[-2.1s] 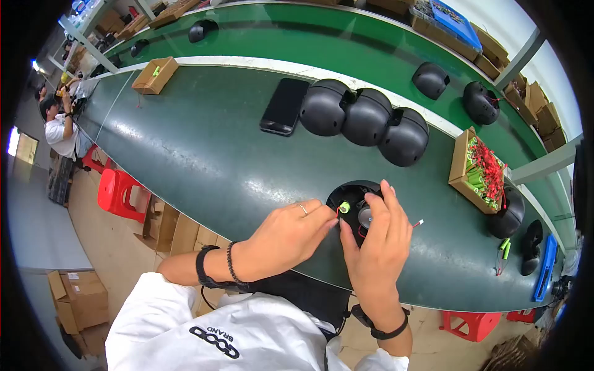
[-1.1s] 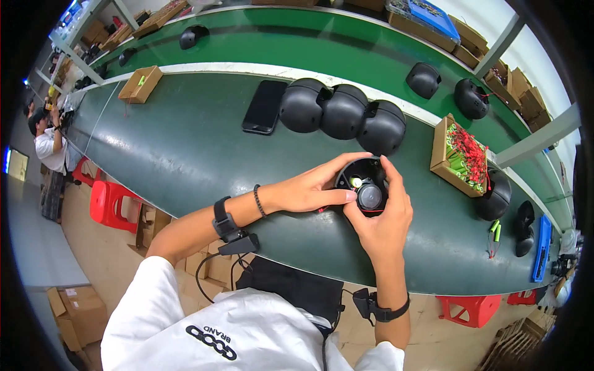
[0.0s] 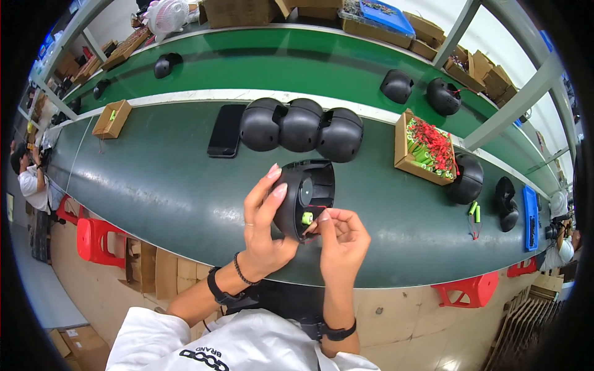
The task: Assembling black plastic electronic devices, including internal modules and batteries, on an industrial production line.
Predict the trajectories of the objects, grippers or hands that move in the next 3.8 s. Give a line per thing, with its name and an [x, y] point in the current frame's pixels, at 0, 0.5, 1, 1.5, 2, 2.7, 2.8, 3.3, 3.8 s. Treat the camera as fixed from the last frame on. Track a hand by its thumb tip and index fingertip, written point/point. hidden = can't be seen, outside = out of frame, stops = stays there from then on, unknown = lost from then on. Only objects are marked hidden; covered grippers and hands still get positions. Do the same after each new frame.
black housing half with speaker: [304, 197] [306, 200] [295, 189] [280, 194] [294, 195] [315, 214] [314, 215] [309, 214] [307, 211]
green battery with red lead: [307, 218] [301, 217] [271, 173] [292, 173] hidden hidden hidden hidden hidden
black domed cover shell: [396, 86] [396, 86] [396, 86] [396, 86] [411, 80] [344, 212] [344, 213] [342, 205] [344, 199]
left hand: [314, 221]/[281, 183] [315, 227]/[271, 173] [271, 181]/[264, 161] [287, 182]/[288, 152] [305, 178]/[307, 152] [323, 193]/[333, 168] [322, 195]/[334, 171] [320, 184]/[334, 168] [313, 165]/[337, 173]
right hand: [322, 213]/[322, 214] [325, 220]/[328, 218] [281, 237]/[286, 235] [429, 105]/[418, 75] [423, 108]/[417, 78] [352, 182]/[351, 174] [346, 186]/[347, 177] [350, 176]/[346, 182] [371, 175]/[361, 170]

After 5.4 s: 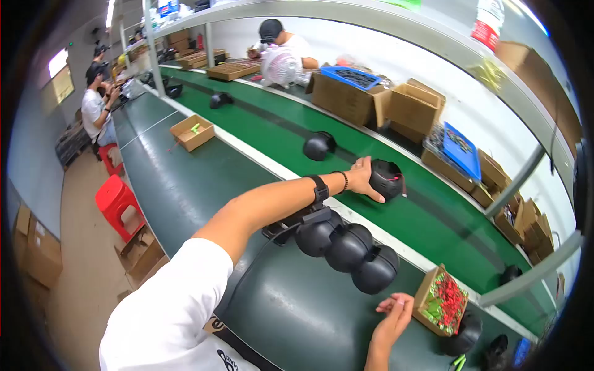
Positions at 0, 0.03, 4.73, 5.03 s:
black housing half with speaker: [386, 181] [387, 183] [458, 235] [458, 235]
black domed cover shell: [381, 174] [382, 177] [452, 233] [452, 233]
black domed cover shell: [319, 146] [319, 146] [406, 255] [416, 293]
left hand: [380, 200]/[366, 156] [380, 201]/[367, 155] [302, 247]/[313, 234] [325, 291]/[332, 288]
right hand: [405, 297]/[394, 297] [405, 299]/[395, 298] [402, 261]/[397, 265] [411, 299]/[403, 302]

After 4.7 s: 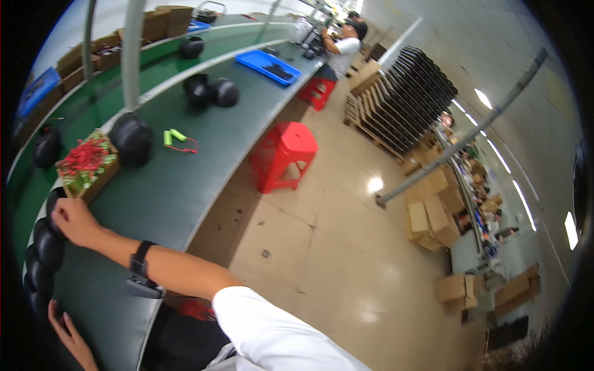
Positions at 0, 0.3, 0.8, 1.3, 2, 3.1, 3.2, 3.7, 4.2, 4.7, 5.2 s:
black domed cover shell: [58, 204] [80, 201] [72, 213] stops
left hand: [62, 314]/[52, 300] [83, 301]/[79, 292] [87, 313]/[79, 302] unknown
right hand: [56, 212]/[61, 217] [81, 209]/[88, 216] [103, 268]/[107, 257] [84, 285]/[74, 269] [88, 282]/[80, 273] [98, 292]/[97, 283] [98, 297]/[97, 288] [92, 315]/[87, 302] [85, 305]/[85, 299] [120, 181]/[111, 176] [117, 182]/[101, 173]

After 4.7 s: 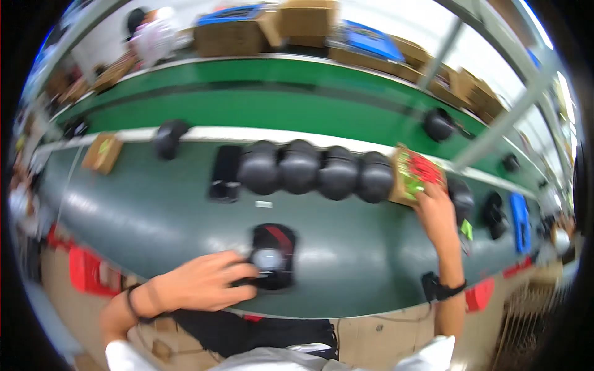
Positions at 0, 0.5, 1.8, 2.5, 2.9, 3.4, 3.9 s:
black housing half with speaker: [272, 256] [276, 270] [293, 256] [292, 260] [280, 267] [276, 270] [266, 278]
green battery with red lead: hidden hidden [465, 196] [429, 231] [299, 276] [289, 271] [272, 267]
left hand: [236, 297]/[248, 292] [293, 297]/[256, 258] [293, 278]/[257, 223] [306, 274]/[267, 223] [304, 275]/[283, 226] [294, 281]/[279, 232] [265, 281]/[256, 272]
right hand: [421, 207]/[421, 197] [415, 202]/[416, 185] [461, 202]/[466, 180] [433, 226]/[434, 228] [301, 281]/[304, 267] [296, 282]/[287, 267] [287, 281]/[284, 244]

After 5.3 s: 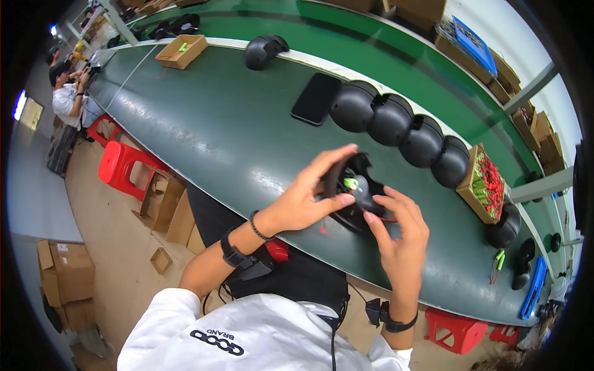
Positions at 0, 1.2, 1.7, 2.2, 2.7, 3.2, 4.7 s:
black domed cover shell: [265, 51] [265, 51] [275, 54] [363, 206] [365, 200] [377, 135] [475, 107]
black housing half with speaker: [353, 193] [194, 159] [264, 176] [332, 195] [338, 190] [338, 143] [467, 98]
green battery with red lead: [351, 184] [210, 145] [292, 156] hidden hidden hidden hidden
black housing half with speaker: [186, 24] [186, 24] [186, 24] [186, 24] [186, 24] [186, 24] [343, 189]
left hand: [350, 202]/[352, 146] [204, 150]/[215, 136] [288, 162]/[286, 140] [343, 190]/[359, 166] [339, 185]/[357, 162] [339, 129]/[342, 99] [308, 219]/[326, 143]
right hand: [372, 216]/[387, 194] [298, 117]/[261, 94] [279, 56]/[284, 37] [370, 203]/[372, 172] [371, 199]/[374, 163] [351, 198]/[404, 111] [479, 185]/[488, 175]

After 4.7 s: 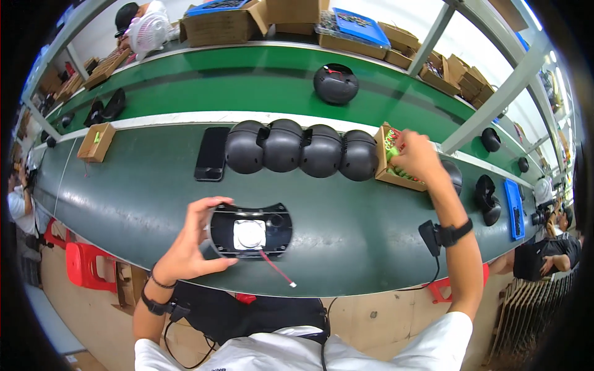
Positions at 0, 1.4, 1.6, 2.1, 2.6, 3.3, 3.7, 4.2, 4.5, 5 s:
green battery with red lead: hidden [288, 223] [262, 215] [256, 233] [243, 240] [244, 235] [243, 235] [244, 236] [247, 235] [254, 228]
left hand: [234, 266]/[221, 198] [265, 254]/[222, 211] [261, 234]/[228, 191] [266, 249]/[239, 203] [234, 255]/[229, 233] [234, 243]/[232, 238] [233, 241]/[231, 237] [240, 252]/[238, 248] [244, 254]/[242, 249] [251, 250]/[249, 238]
right hand: [395, 160]/[401, 147] [292, 227]/[290, 204] [267, 217]/[269, 200] [261, 251]/[254, 233] [262, 252]/[246, 216] [261, 248]/[256, 211] [259, 248]/[254, 212] [258, 247]/[255, 212] [259, 247]/[256, 211] [264, 244]/[262, 203]

